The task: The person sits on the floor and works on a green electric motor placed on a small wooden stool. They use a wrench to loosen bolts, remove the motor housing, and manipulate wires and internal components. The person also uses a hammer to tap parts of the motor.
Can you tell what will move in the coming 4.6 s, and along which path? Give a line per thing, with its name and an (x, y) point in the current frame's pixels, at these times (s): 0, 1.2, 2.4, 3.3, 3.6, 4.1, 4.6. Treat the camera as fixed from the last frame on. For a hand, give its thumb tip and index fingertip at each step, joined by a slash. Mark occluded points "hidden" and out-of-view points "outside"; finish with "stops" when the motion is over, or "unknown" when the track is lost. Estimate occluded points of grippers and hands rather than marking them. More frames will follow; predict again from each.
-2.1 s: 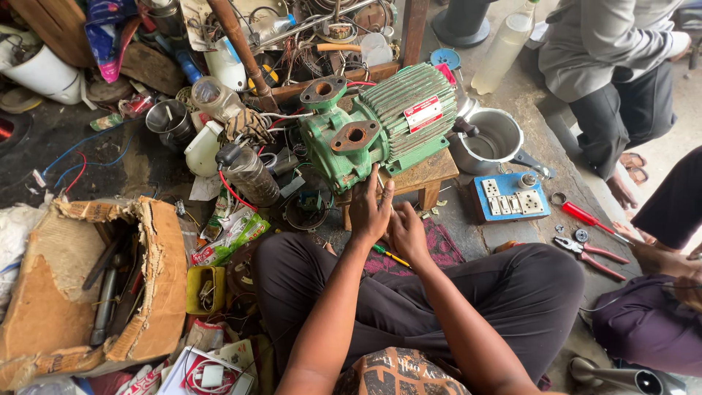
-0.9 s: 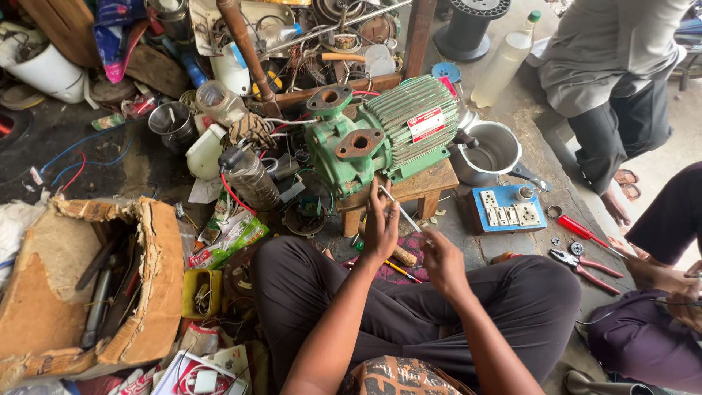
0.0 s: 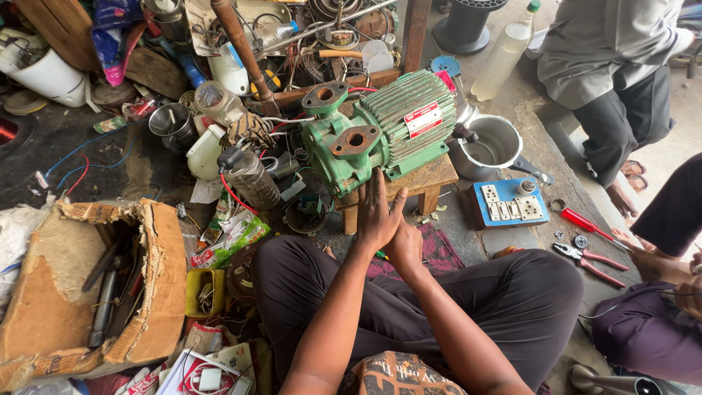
left hand: (404, 193)/(375, 169) (378, 174)/(381, 170) (377, 170)/(381, 168) (376, 169)/(381, 173) stops
right hand: (380, 232)/(390, 218) (431, 235)/(431, 230) (426, 247)/(420, 243) stops

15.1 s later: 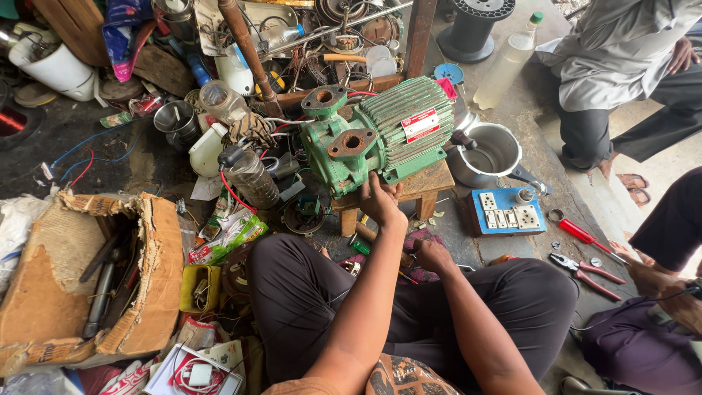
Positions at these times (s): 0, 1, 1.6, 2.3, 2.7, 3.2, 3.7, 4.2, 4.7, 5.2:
metal-handled hammer: (101, 295) (101, 295) (101, 295) (101, 295) (101, 295) (101, 295) (101, 295) (78, 274) (88, 280) (58, 249)
left hand: (372, 173)/(377, 171) (370, 171)/(374, 172) (370, 173)/(375, 172) (420, 230)/(417, 224) (409, 243)/(405, 233) (341, 271)/(338, 261) (142, 295)/(143, 293) (90, 267)/(69, 274) (104, 282)/(88, 286) (59, 258)/(48, 255)
right hand: (421, 252)/(416, 248) (420, 251)/(416, 248) (421, 251)/(418, 247) (425, 219)/(410, 227) (413, 235)/(411, 234) (429, 245)/(429, 241) (404, 271)/(409, 264) (405, 265)/(408, 262) (409, 267)/(412, 267) (374, 267)/(373, 259)

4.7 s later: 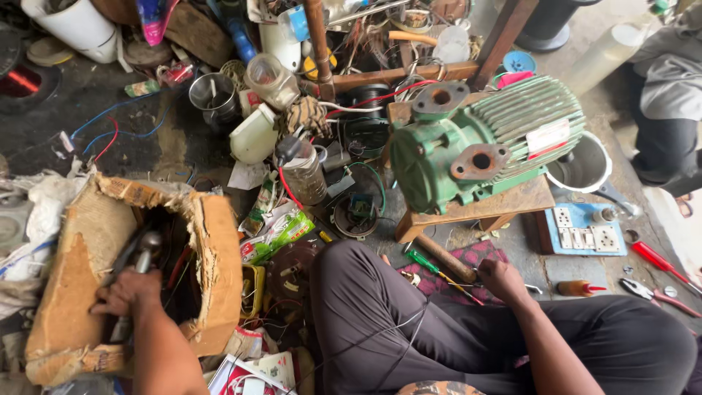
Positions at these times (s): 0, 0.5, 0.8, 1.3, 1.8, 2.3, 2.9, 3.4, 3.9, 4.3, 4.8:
green pump head with rotor: (444, 154) (444, 154) (444, 154) (444, 154) (435, 156) (435, 156) (436, 160) (432, 159) (416, 154) (423, 155) (418, 170)
metal-handled hammer: (140, 269) (143, 254) (399, 285) (594, 211) (572, 190) (569, 193) (600, 173) (590, 253) (532, 254) (524, 269) (524, 269)
left hand: (156, 271)/(140, 275) (141, 263)/(131, 261) (381, 303)/(384, 280) (402, 272)/(380, 244) (431, 173)/(382, 132) (431, 170)/(382, 129) (432, 172)/(388, 133) (427, 172)/(384, 133) (363, 153)/(390, 141) (374, 150)/(394, 143) (360, 166)/(380, 153)
right hand: (478, 270)/(479, 269) (458, 275)/(456, 265) (427, 315)/(406, 268) (636, 184)/(583, 188) (583, 137)/(555, 170) (568, 144)/(546, 177) (618, 116)/(578, 146) (553, 226)/(549, 234) (499, 257)/(498, 247) (510, 247)/(506, 236) (422, 178)/(463, 162)

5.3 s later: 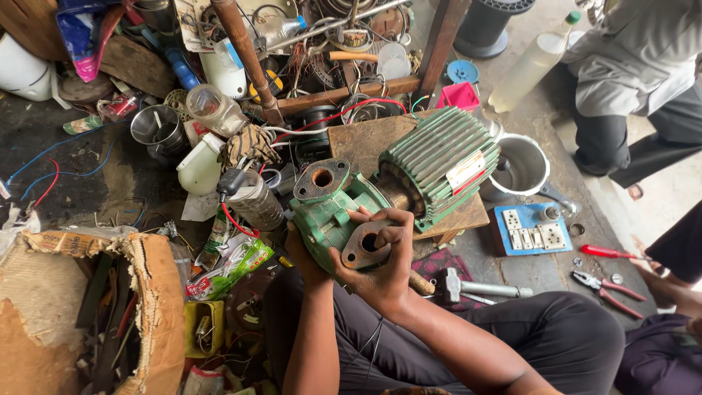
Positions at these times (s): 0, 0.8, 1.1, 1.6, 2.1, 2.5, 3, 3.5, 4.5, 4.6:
green pump head with rotor: (342, 217) (323, 243) (312, 247) (301, 249) (283, 259) (265, 272) (235, 288) (229, 288) (223, 329) (225, 329)
left hand: (289, 226)/(312, 207) (275, 248)/(299, 233) (260, 251)/(286, 236) (252, 252)/(282, 239) (238, 256)/(263, 233) (233, 268)/(254, 247) (258, 298)/(264, 280) (266, 309)/(249, 303) (241, 313)/(205, 331) (242, 308)/(201, 320)
right hand: (331, 251)/(376, 236) (309, 281)/(348, 264) (294, 291)/(331, 271) (282, 293)/(317, 280) (257, 306)/(290, 299) (235, 326)/(265, 312) (216, 345)/(234, 330) (213, 346)/(235, 332) outside/(250, 363) (316, 301)/(338, 272)

